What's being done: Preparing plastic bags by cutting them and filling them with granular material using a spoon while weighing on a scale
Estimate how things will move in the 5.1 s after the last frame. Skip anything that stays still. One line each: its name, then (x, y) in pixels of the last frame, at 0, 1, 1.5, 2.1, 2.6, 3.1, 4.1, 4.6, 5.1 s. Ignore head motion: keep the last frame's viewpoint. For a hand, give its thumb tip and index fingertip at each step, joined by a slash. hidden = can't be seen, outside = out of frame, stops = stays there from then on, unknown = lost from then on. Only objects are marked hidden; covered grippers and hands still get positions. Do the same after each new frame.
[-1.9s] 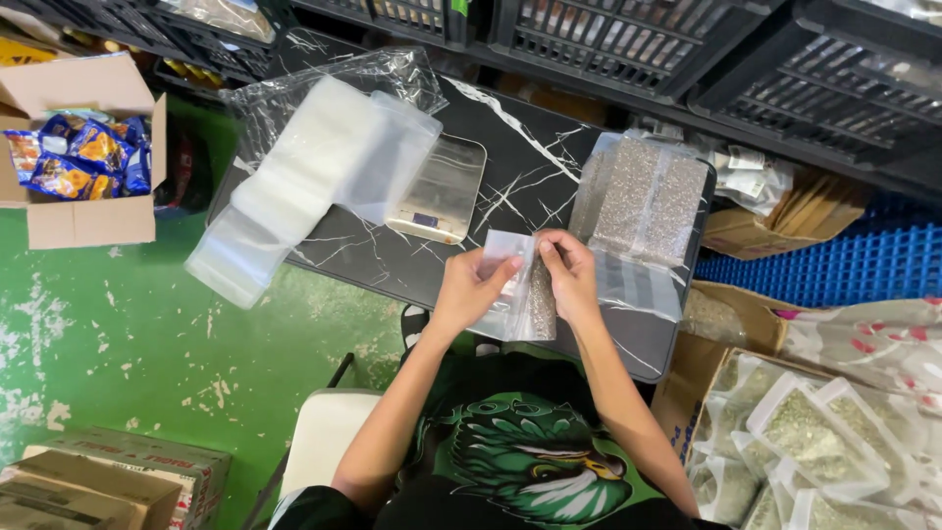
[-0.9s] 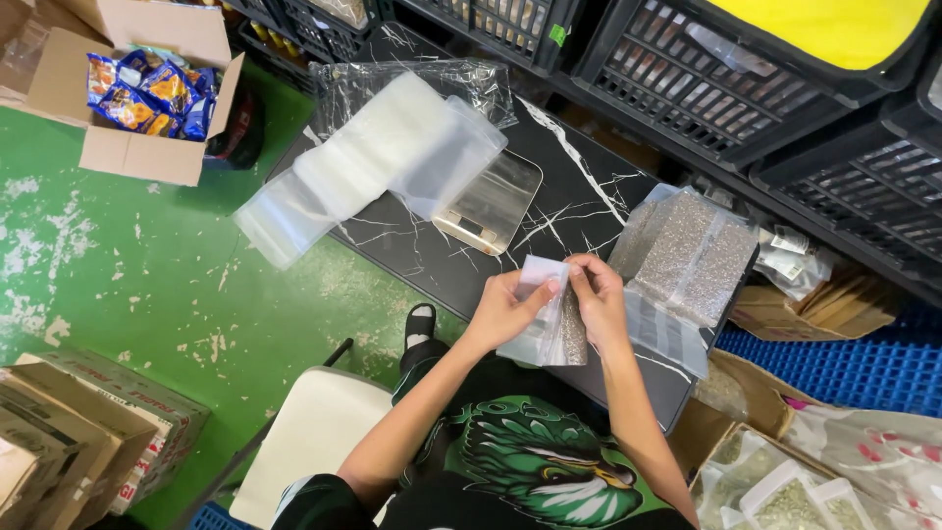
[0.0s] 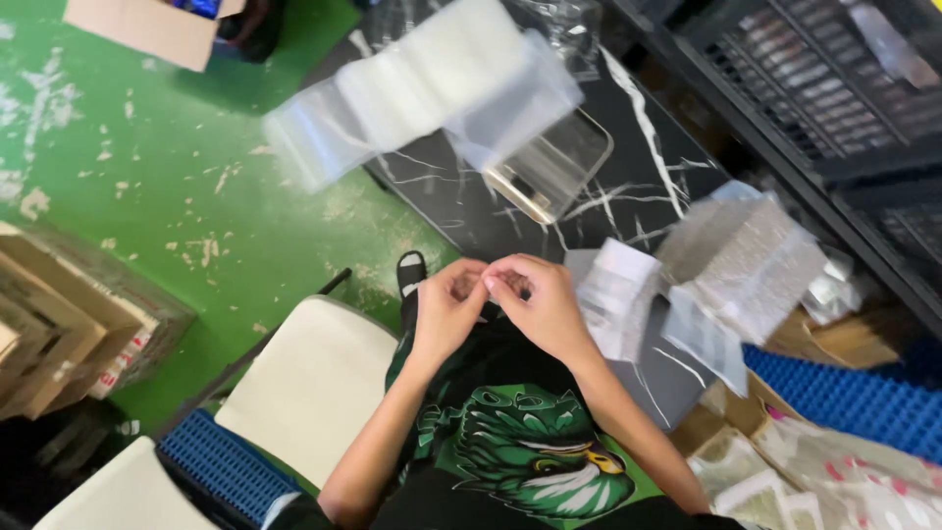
clear bag of chia seeds: (615, 299) (615, 299) (614, 317) (608, 311) (628, 329) (626, 331) (610, 324) (614, 336) (619, 351)
left hand: (487, 280)/(493, 272) (590, 243)/(592, 226) (631, 274)/(628, 262) (416, 170)/(360, 138) (638, 283)/(640, 271) (634, 282)/(633, 269) (611, 265)/(612, 279) (627, 313)/(625, 295) (613, 300)/(601, 295)
right hand: (487, 279)/(485, 271) (670, 247)/(670, 219) (637, 263)/(630, 263) (637, 264)/(629, 267) (638, 270)/(631, 269) (641, 266)/(631, 270) (639, 271)/(633, 276) (635, 276)/(630, 280) (632, 297)/(637, 289)

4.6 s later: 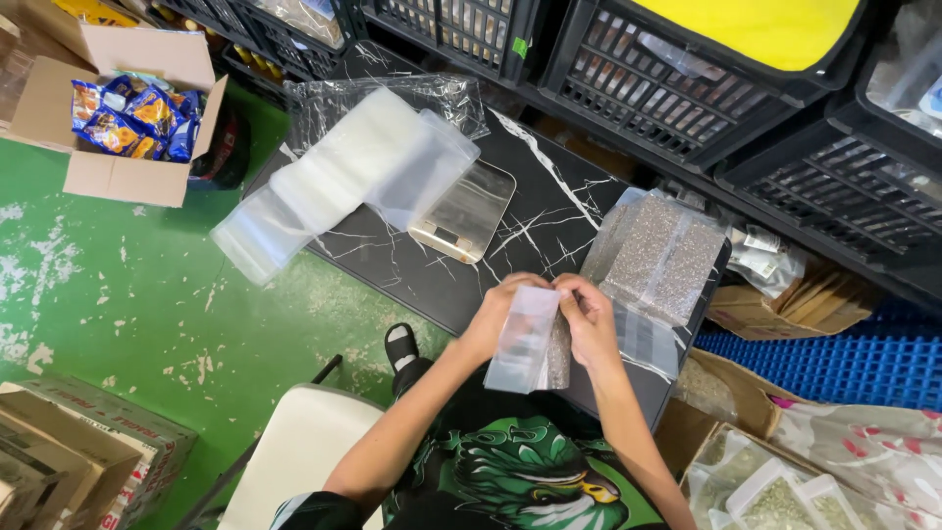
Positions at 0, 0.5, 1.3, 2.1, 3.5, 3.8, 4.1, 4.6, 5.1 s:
clear bag of chia seeds: (533, 342) (517, 347) (516, 355) (513, 354) (301, 424) (270, 405) (289, 351) (169, 320) outside
left hand: (551, 321)/(550, 305) (526, 310)/(517, 308) (526, 314)/(518, 312) (521, 301)/(515, 300) (277, 375)/(283, 380) (258, 348)/(258, 353) (290, 280)/(288, 281) (177, 280)/(170, 277) outside
right hand: (558, 287)/(554, 291) (537, 301)/(542, 294) (539, 297)/(537, 302) (534, 294)/(534, 298) (264, 359)/(239, 333) (241, 365)/(214, 335) (266, 294)/(252, 270) (110, 263)/(105, 257) outside

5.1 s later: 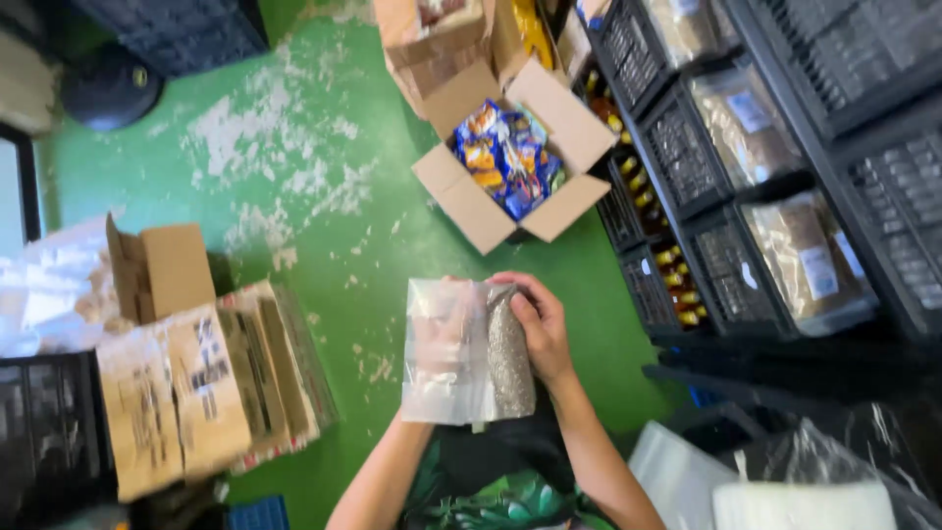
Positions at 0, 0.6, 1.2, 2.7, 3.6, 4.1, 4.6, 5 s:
clear bag of chia seeds: (474, 353) (467, 184) (486, 190) outside outside outside outside outside
red and black scissors: hidden (515, 150) (516, 181) outside outside outside outside outside
left hand: (460, 303)/(451, 279) (467, 155)/(463, 157) (484, 175)/(485, 172) outside outside outside outside outside
right hand: (515, 293)/(496, 276) (530, 165)/(528, 157) (516, 207)/(526, 204) outside outside outside outside outside

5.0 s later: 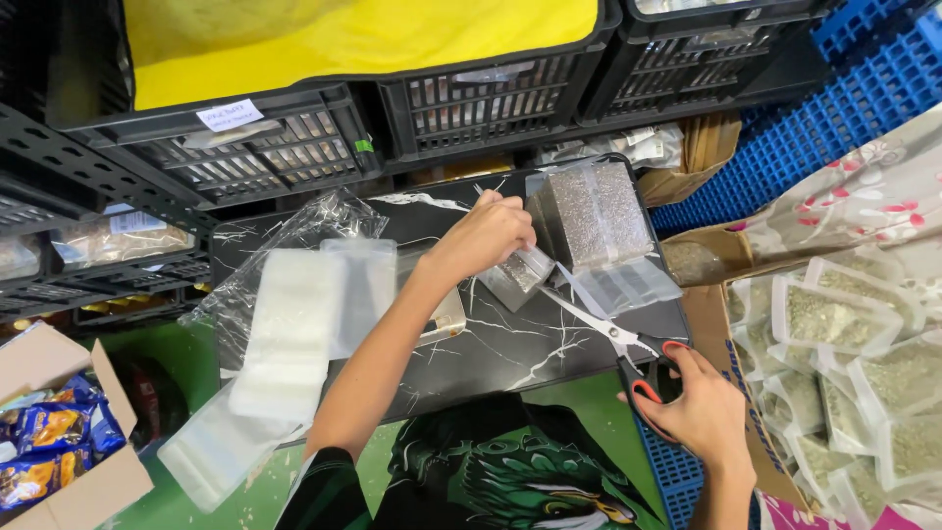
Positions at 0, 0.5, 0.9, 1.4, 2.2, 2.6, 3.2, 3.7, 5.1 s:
red and black scissors: (618, 337) (575, 310) (574, 314) (572, 317) (579, 309) (577, 305) (570, 303) (563, 301) (544, 264)
left hand: (527, 246)/(518, 254) (539, 254)/(528, 260) (541, 257)/(533, 265) (541, 259)/(538, 265) (551, 259)/(538, 265) (553, 259)/(541, 265) (556, 261)/(542, 267) (548, 258)/(539, 268) (553, 239)/(554, 238)
right hand: (632, 397)/(664, 354) (584, 360)/(615, 319) (581, 364)/(613, 325) (573, 361)/(600, 330) (588, 359)/(617, 324) (583, 360)/(617, 320) (574, 359)/(611, 324) (566, 349)/(601, 320) (544, 305)/(579, 277)

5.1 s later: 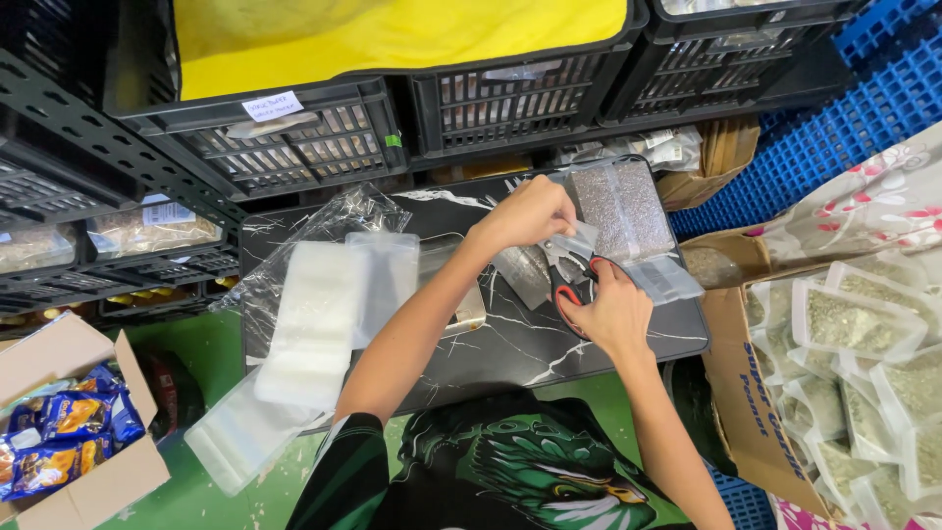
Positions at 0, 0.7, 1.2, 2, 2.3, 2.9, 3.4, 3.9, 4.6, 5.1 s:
clear bag of chia seeds: (527, 268) (523, 263) (524, 258) (534, 263) (538, 261) (542, 261) (545, 266) (548, 266) stops
red and black scissors: (561, 256) (550, 246) (549, 242) (568, 240) (587, 274) (572, 309) (582, 320) stops
clear plastic strip: hidden hidden (583, 183) (501, 275) (503, 274) (504, 273) (504, 271) (509, 259) (491, 284) (493, 275)
left hand: (570, 232)/(571, 231) (577, 217)/(582, 212) (576, 177)/(577, 173) (515, 226)/(516, 220) (515, 224)/(515, 219) (509, 227)/(508, 223) (509, 226)/(509, 222) (518, 215)/(518, 211) (473, 238)/(484, 241) (464, 252)/(463, 248)
right hand: (560, 297)/(595, 270) (553, 286)/(585, 260) (559, 285)/(583, 264) (576, 279)/(582, 277) (587, 307)/(591, 308) (579, 316)/(584, 312) (592, 258)/(609, 282) (600, 279)/(603, 286) (586, 255)/(589, 257) (586, 245)/(596, 244)

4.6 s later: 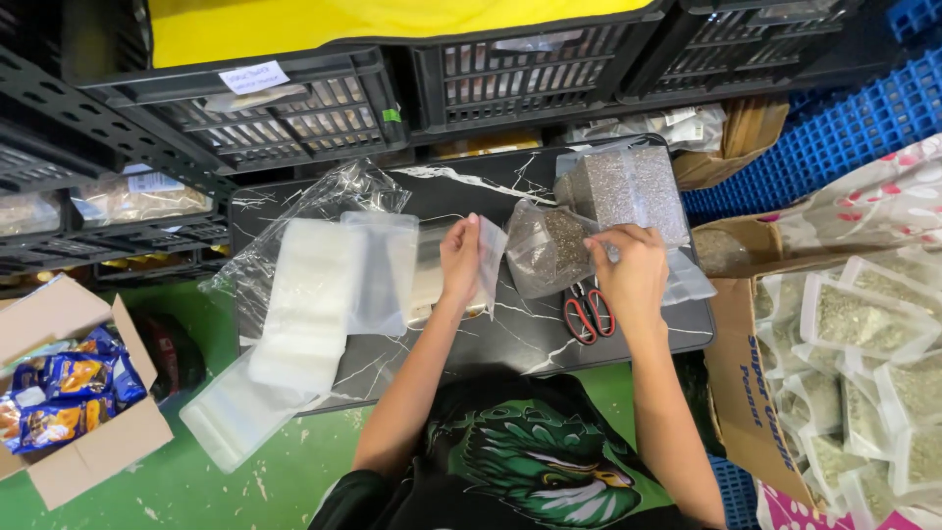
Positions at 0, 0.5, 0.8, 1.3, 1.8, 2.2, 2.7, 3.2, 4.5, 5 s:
clear plastic strip: (490, 262) (493, 252) (469, 257) (335, 337) (236, 364) (288, 222) (266, 22) (266, 22) hidden hidden
stack of whitish plastic pouches: (309, 305) (309, 305) (309, 305) (309, 305) (309, 305) (309, 305) (309, 305) (305, 302) (236, 277) (234, 280)
translucent zip pouches: (381, 272) (381, 272) (381, 272) (381, 272) (381, 272) (381, 272) (381, 272) (381, 272) (382, 258) (346, 286)
left hand: (473, 217)/(484, 221) (463, 231)/(462, 226) (433, 258)/(426, 252) (267, 362)/(264, 362) (161, 415)/(155, 410) (199, 277)/(196, 272) (199, 76)/(197, 78) (342, 266)/(310, 251) (295, 275)/(296, 255) (338, 319)/(329, 291)
right hand: (591, 243)/(594, 245) (592, 234)/(602, 234) (511, 235)/(503, 232) (301, 351)/(293, 322) (199, 387)/(201, 375) (263, 248)/(260, 232) (317, 115)/(339, 62) (422, 270)/(430, 256) (425, 247)/(417, 248) (366, 308)/(366, 275)

